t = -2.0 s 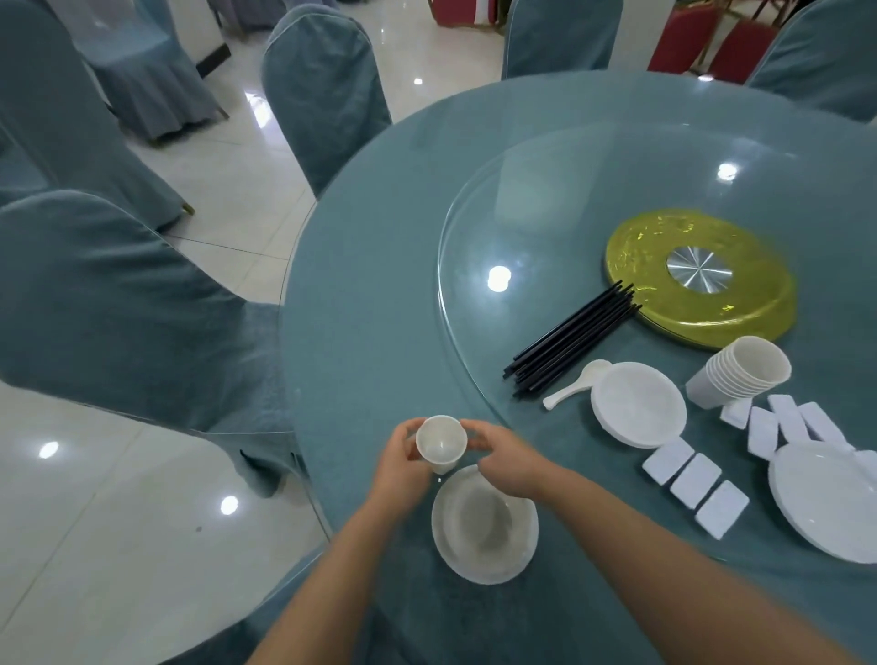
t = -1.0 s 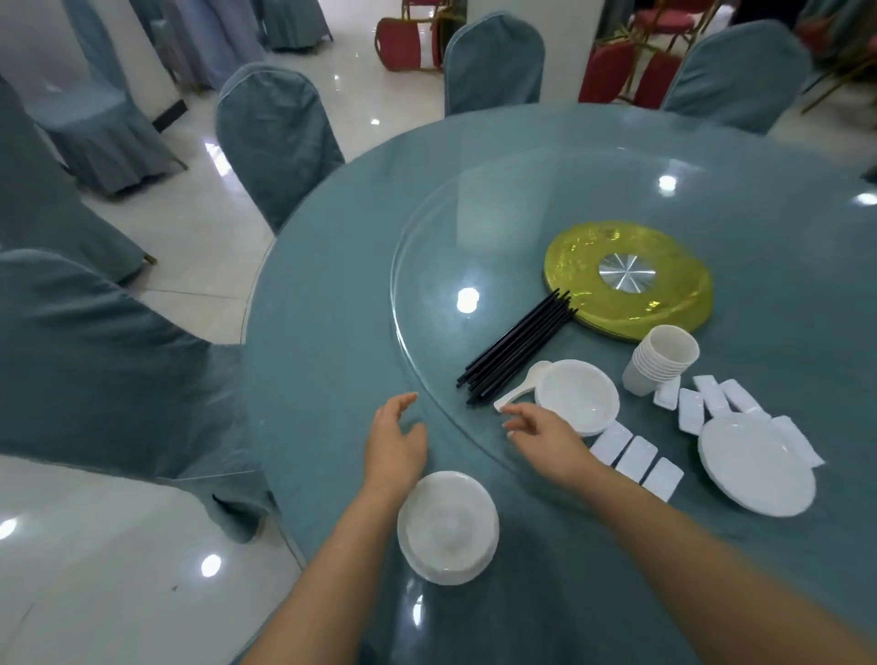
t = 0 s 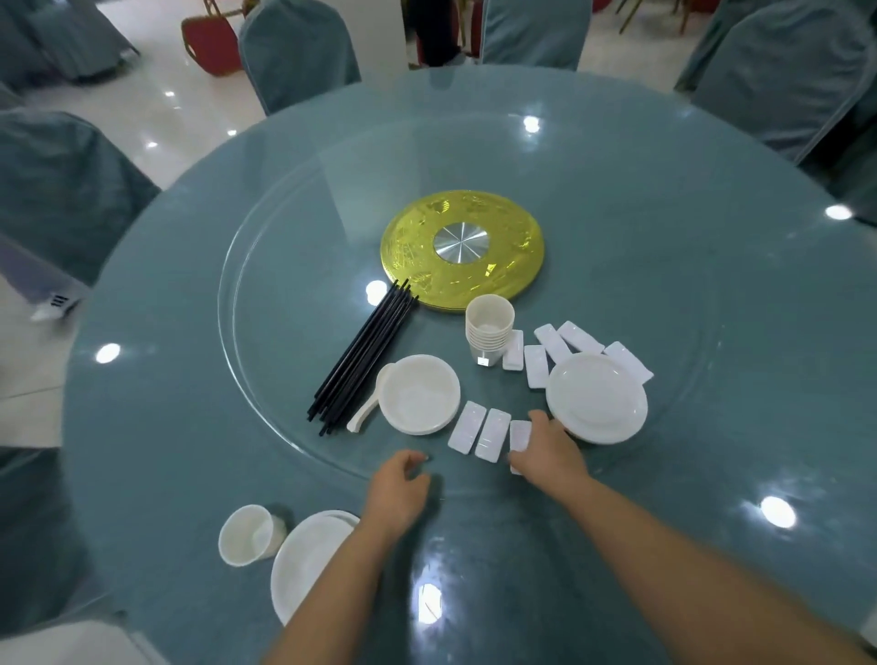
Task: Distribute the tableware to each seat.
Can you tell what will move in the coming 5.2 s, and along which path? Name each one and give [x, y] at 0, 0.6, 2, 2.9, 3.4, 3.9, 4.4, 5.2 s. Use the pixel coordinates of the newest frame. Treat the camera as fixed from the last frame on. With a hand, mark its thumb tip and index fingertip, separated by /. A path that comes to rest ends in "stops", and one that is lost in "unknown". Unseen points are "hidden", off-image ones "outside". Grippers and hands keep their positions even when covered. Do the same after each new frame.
white rectangular chopstick rest: [519, 441] [472, 495] [408, 569] [408, 569] [408, 569] [408, 569] [408, 569] [415, 567]
white soup spoon: [371, 399] [371, 399] [371, 399] [376, 391] [353, 383] [374, 478] [389, 552] [395, 575]
left hand: [425, 474]/[426, 457] [397, 518]/[404, 492] [331, 484]/[335, 466] [351, 412]/[351, 428] [354, 414]/[354, 429] [389, 512]/[388, 529] [392, 602]/[399, 611] [391, 620]/[400, 628]
right hand: [511, 456]/[531, 420] [481, 518]/[472, 485] [418, 494]/[411, 447] [448, 474]/[432, 425] [445, 472]/[440, 430] [382, 483]/[384, 507] [401, 559]/[407, 573] [417, 573]/[416, 549]

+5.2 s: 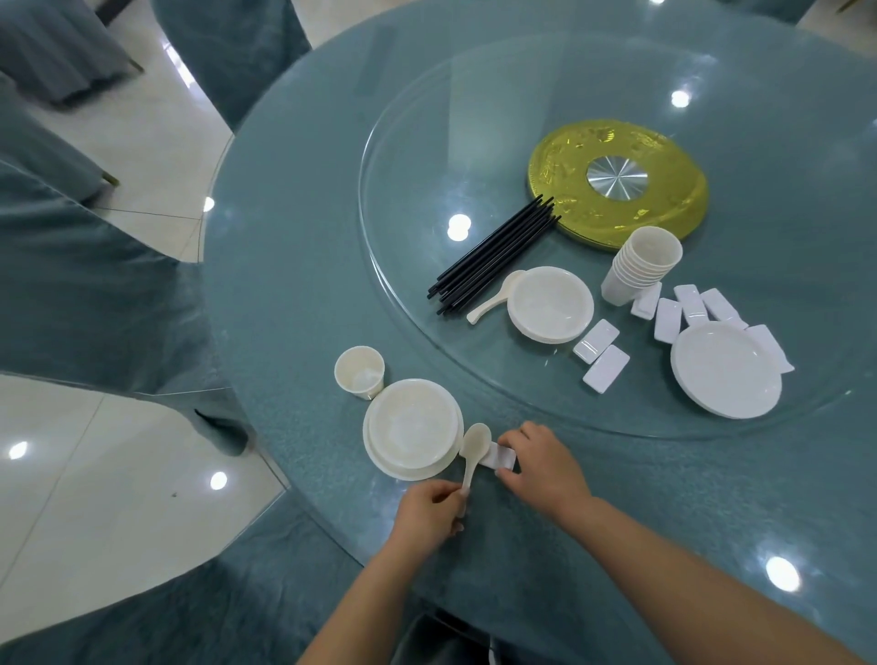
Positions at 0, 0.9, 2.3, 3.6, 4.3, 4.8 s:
pair of black chopsticks: hidden hidden hidden [500, 252] [611, 312] [594, 334]
left hand: [464, 487]/[472, 497] [472, 485]/[467, 500] [480, 312]/[473, 296] [466, 320]/[464, 333] [553, 400]/[553, 404] [546, 436]/[549, 426]
right hand: [496, 460]/[498, 441] [505, 438]/[506, 424] [578, 385]/[573, 366] [605, 395]/[595, 376] [595, 302]/[580, 314] [574, 334]/[565, 349]

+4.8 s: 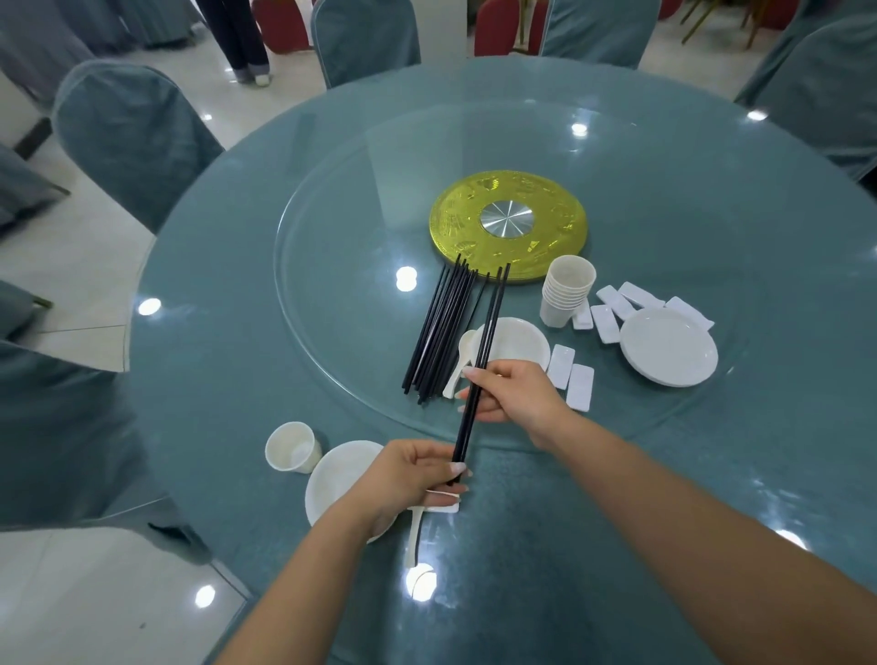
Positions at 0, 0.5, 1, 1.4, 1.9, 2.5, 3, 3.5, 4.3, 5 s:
pair of black chopsticks: [481, 367] [468, 387] [455, 412] [450, 506] [459, 550] [450, 555] [446, 557] [446, 568] stops
left hand: [462, 470]/[467, 460] [458, 497]/[461, 485] [444, 517]/[450, 505] [388, 493]/[393, 486] [375, 500]/[380, 487] [370, 497]/[376, 489] [341, 504]/[346, 500] [316, 523]/[295, 509] [299, 476]/[278, 461] [295, 499]/[281, 494]
right hand: [466, 371]/[466, 385] [451, 395]/[452, 406] [447, 413]/[449, 416] [443, 507]/[449, 507] [452, 547]/[459, 552] [446, 544]/[452, 538] [440, 512]/[454, 516] [373, 540]/[384, 442] [355, 512]/[368, 418] [347, 523]/[370, 436]

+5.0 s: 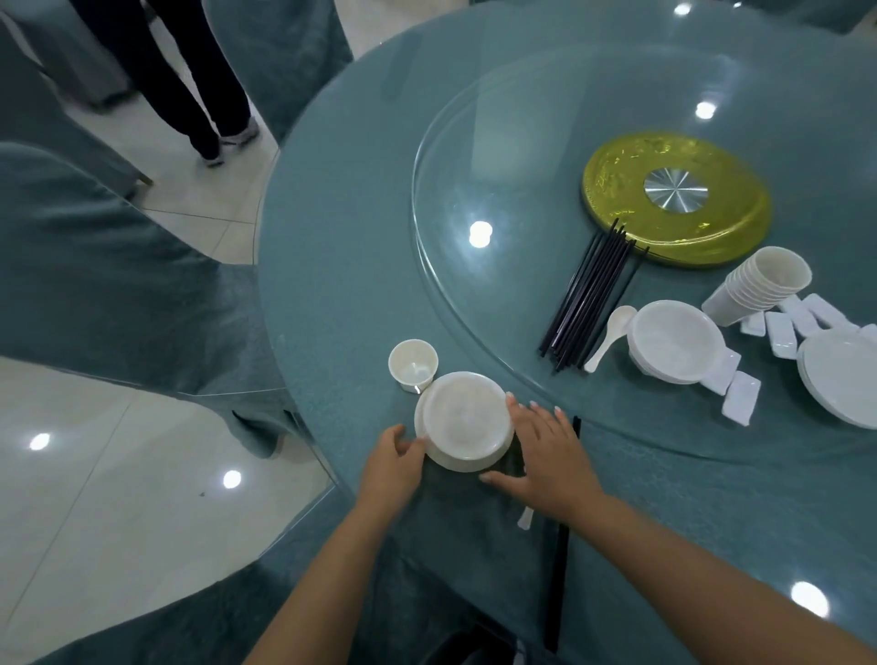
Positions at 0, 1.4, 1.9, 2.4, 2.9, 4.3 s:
white soup spoon: [526, 517] [529, 459] [526, 459] [524, 464] stops
left hand: [424, 433]/[401, 424] [557, 480]/[535, 456] [527, 482]/[515, 463] [521, 483]/[510, 465] [520, 483]/[504, 465] [507, 480]/[501, 468]
right hand: [478, 473]/[508, 392] [546, 474]/[553, 456] [552, 484]/[575, 487] [541, 516]/[557, 512] [544, 518]/[556, 511] [552, 473]/[555, 461]

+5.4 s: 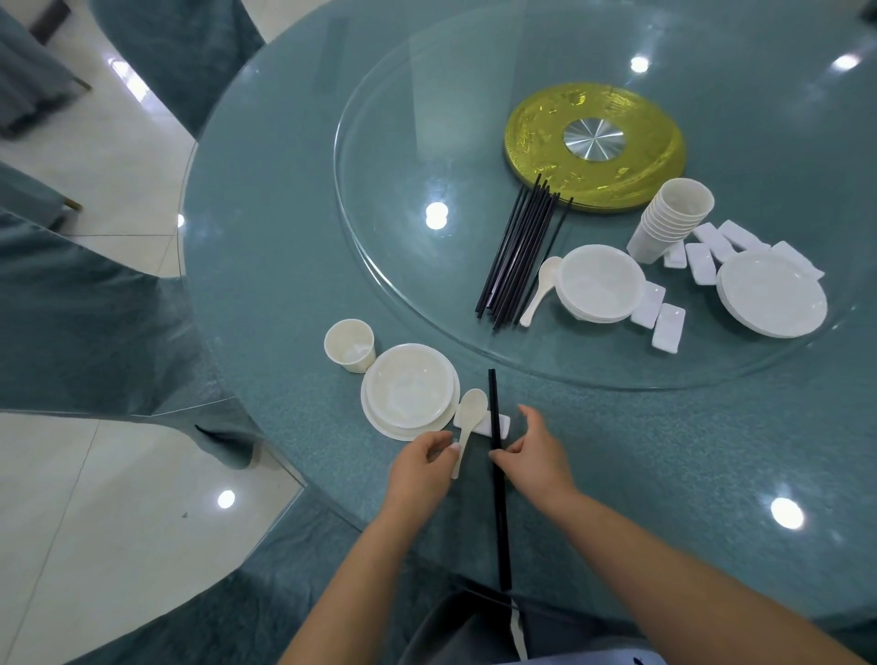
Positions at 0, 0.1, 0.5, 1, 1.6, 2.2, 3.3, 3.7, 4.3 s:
pair of black chopsticks: [499, 480] [497, 481] [492, 478] [534, 487] stops
left hand: [455, 443]/[452, 432] [455, 443]/[452, 433] [453, 445]/[450, 434] [463, 429]/[461, 418] [540, 387]/[520, 349] [585, 408]/[554, 354] [720, 478]/[707, 426] [832, 553]/[823, 490] outside
right hand: [492, 451]/[518, 402] [492, 451]/[518, 404] [492, 449]/[517, 404] [526, 410]/[544, 387] [595, 396]/[615, 357] [651, 409]/[665, 361] [775, 477]/[793, 436] outside outside

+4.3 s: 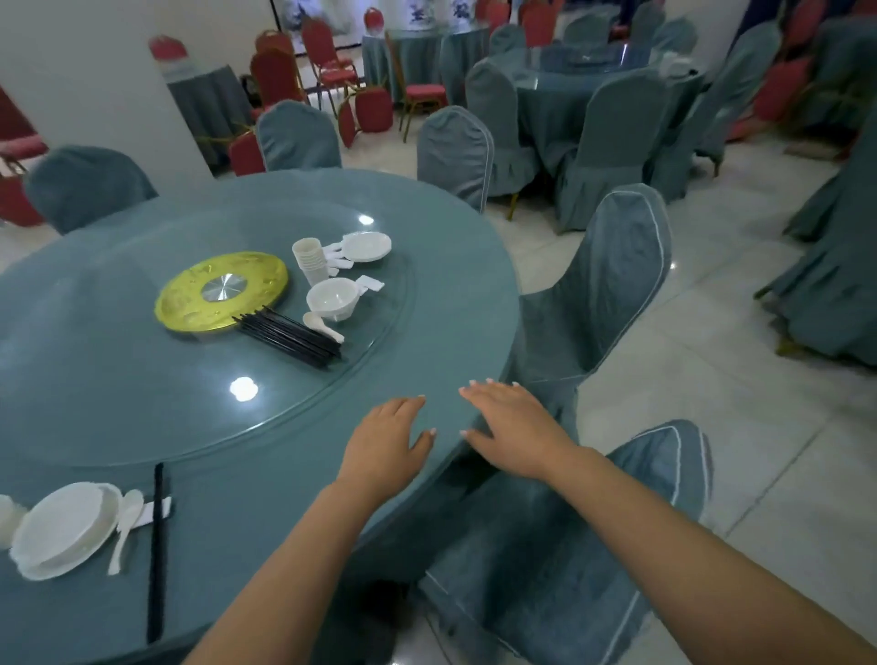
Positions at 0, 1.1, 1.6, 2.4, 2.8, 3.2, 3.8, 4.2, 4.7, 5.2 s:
left hand: [435, 425]/[421, 391] [622, 338]/[597, 312] [664, 292]/[634, 275] [531, 271]/[505, 268] [500, 275]/[472, 278] [459, 290]/[430, 296] [372, 333]/[338, 338] [355, 354]/[321, 363] [346, 349]/[315, 365] [363, 352]/[334, 363]
right hand: [460, 427]/[460, 381] [654, 340]/[638, 305] [696, 287]/[672, 263] [562, 249]/[537, 238] [515, 245]/[489, 240] [479, 252]/[453, 248] [406, 290]/[384, 280] [409, 315]/[378, 296] [395, 314]/[371, 311] [391, 278]/[383, 278]

